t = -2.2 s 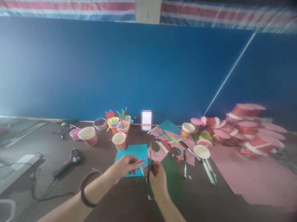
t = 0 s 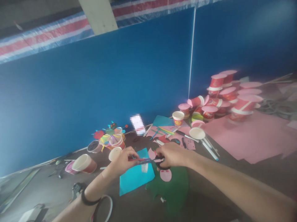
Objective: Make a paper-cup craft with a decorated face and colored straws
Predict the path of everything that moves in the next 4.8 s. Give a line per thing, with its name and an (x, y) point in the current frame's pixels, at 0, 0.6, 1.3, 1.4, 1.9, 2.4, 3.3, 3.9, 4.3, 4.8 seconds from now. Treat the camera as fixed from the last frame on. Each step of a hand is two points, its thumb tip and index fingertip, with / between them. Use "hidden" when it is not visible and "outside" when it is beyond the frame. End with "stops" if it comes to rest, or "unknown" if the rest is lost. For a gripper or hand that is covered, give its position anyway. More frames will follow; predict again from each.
black-handled scissors: (150, 161) (147, 157) (146, 156) (146, 156) (147, 157) (146, 158) (146, 158) (147, 159) (148, 161) (165, 160)
bunch of colored straws: (136, 158) (136, 154) (136, 155) (136, 155) (136, 155) (136, 156) (135, 156) (134, 157) (134, 157) (130, 155)
small roll of clear tape: (145, 167) (141, 164) (142, 163) (142, 163) (143, 163) (143, 165) (144, 164) (143, 165) (143, 165) (139, 160)
right hand: (161, 167)/(164, 161) (158, 161)/(158, 154) (157, 162)/(157, 154) (156, 163)/(156, 153) (155, 164)/(155, 153) (154, 166)/(153, 154) (156, 166)/(155, 154) (158, 167)/(157, 156) (158, 168)/(157, 156) (166, 168)/(168, 165)

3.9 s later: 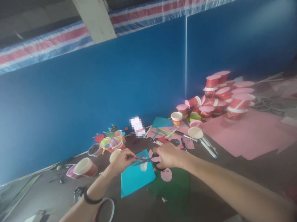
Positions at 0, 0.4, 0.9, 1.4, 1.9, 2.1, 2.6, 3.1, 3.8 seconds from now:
black-handled scissors: (147, 160) (148, 161) (165, 159) (146, 177) (144, 168) (144, 168) (148, 164) (188, 155) (195, 163)
bunch of colored straws: (135, 158) (135, 158) (131, 157) (131, 172) (138, 177) (138, 177) (140, 175) (130, 156) (150, 178)
small roll of clear tape: (144, 166) (144, 166) (140, 161) (146, 159) (150, 161) (149, 162) (151, 162) (138, 151) (148, 149)
left hand: (137, 159)/(135, 159) (137, 159)/(135, 159) (135, 158)/(132, 159) (139, 154)/(139, 155) (142, 156)/(142, 158) (142, 157)/(142, 159) (143, 157)/(144, 156) (139, 146)/(137, 148) (152, 161)/(153, 165)
right hand: (158, 167)/(157, 156) (158, 168)/(156, 157) (166, 168)/(168, 164) (148, 179)/(142, 194) (145, 169)/(141, 183) (146, 169)/(140, 184) (148, 167)/(145, 180) (194, 162)/(195, 158) (165, 161)/(162, 161)

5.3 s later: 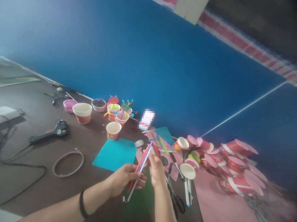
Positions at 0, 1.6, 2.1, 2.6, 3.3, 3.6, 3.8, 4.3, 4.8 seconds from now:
bunch of colored straws: (140, 170) (135, 175) (148, 169) (147, 169) (174, 174) (166, 162) (165, 159) (170, 153) (175, 149)
red and yellow paper cup: (113, 131) (113, 131) (112, 131) (115, 132) (130, 165) (135, 172) (135, 175) (135, 174) (141, 170)
left hand: (144, 174)/(145, 175) (132, 189)/(134, 193) (116, 137)/(101, 121) (118, 138)/(112, 127) (129, 176)/(138, 154) (130, 186)/(140, 161) (130, 189)/(140, 163) (129, 185)/(137, 163) (137, 179)/(145, 159)
right hand: (150, 151)/(144, 151) (139, 164)/(138, 161) (159, 161)/(157, 160) (159, 163)/(157, 158) (179, 174)/(174, 167) (178, 156)/(170, 151) (176, 154)/(168, 150) (178, 148)/(171, 145) (182, 146)/(174, 142)

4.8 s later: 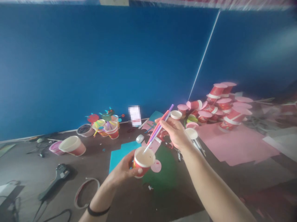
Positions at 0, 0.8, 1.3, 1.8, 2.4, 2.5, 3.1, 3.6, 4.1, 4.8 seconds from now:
bunch of colored straws: (158, 128) (162, 134) (166, 153) (173, 157) (175, 157) (180, 157) (189, 175) (169, 183) (164, 187) (171, 180)
red and yellow paper cup: (143, 161) (146, 164) (141, 171) (146, 174) (148, 168) (147, 166) (146, 165) (141, 164) (140, 166) (141, 167)
left hand: (142, 170)/(145, 150) (140, 178)/(148, 150) (131, 184)/(147, 160) (135, 182)/(150, 163) (139, 178)/(152, 157) (140, 175)/(153, 155) (146, 184)/(152, 157) (140, 182)/(146, 154) (139, 181)/(148, 159) (146, 182)/(152, 162)
right hand: (161, 122)/(156, 122) (164, 130)/(160, 131) (163, 156)/(161, 156) (169, 158)/(168, 159) (154, 165)/(153, 165) (152, 165)/(151, 166) (149, 169)/(148, 173) (147, 163)/(141, 165) (147, 163)/(140, 170) (146, 164)/(142, 169)

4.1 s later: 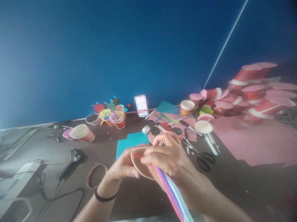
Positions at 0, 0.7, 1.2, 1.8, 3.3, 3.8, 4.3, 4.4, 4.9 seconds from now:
bunch of colored straws: (172, 192) (180, 182) (182, 174) (179, 167) (176, 159) (165, 155) (145, 134) (143, 132) (137, 135)
red and yellow paper cup: (143, 163) (145, 163) (147, 163) (148, 163) (151, 163) (146, 157) (145, 156) (144, 155) (149, 153)
left hand: (142, 178)/(153, 154) (150, 179)/(157, 156) (154, 180)/(158, 154) (153, 179)/(153, 146) (159, 183)/(154, 144) (151, 174)/(148, 140) (144, 162)/(146, 141) (142, 161)/(145, 142) (130, 156)/(138, 138)
right hand: (152, 161)/(144, 169) (150, 160)/(146, 165) (146, 161)/(146, 167) (148, 163)/(142, 159) (149, 161)/(145, 165) (154, 162)/(147, 153) (158, 145)/(155, 145) (155, 152)/(154, 142) (152, 163)/(153, 141)

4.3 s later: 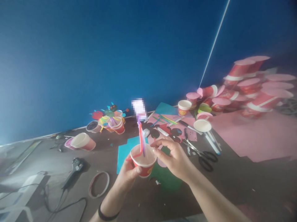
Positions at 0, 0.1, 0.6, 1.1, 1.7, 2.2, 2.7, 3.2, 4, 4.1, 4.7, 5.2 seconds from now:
bunch of colored straws: (142, 139) (140, 136) (134, 140) (129, 150) (131, 163) (135, 160) (140, 166) (132, 176) (117, 187) (118, 186) (129, 174) (126, 173)
red and yellow paper cup: (143, 161) (142, 160) (148, 157) (151, 161) (153, 164) (154, 166) (152, 168) (154, 165) (153, 163) (153, 163) (155, 160) (154, 160)
left hand: (141, 167)/(144, 146) (140, 166)/(143, 146) (128, 162)/(136, 143) (146, 157)/(144, 153) (148, 161)/(147, 162) (147, 163)/(149, 164) (150, 172)/(152, 178) (147, 167)/(150, 168) (140, 165)/(140, 167) (141, 164)/(142, 166) (148, 161)/(148, 164) (150, 162)/(149, 162)
right hand: (155, 149)/(152, 149) (152, 156)/(151, 146) (151, 167)/(151, 145) (153, 172)/(151, 146) (156, 175)/(155, 151) (155, 176)/(155, 153) (155, 179)/(151, 157) (157, 176)/(156, 154) (153, 175)/(155, 152) (153, 174)/(154, 151) (155, 170)/(157, 151) (154, 171)/(156, 150)

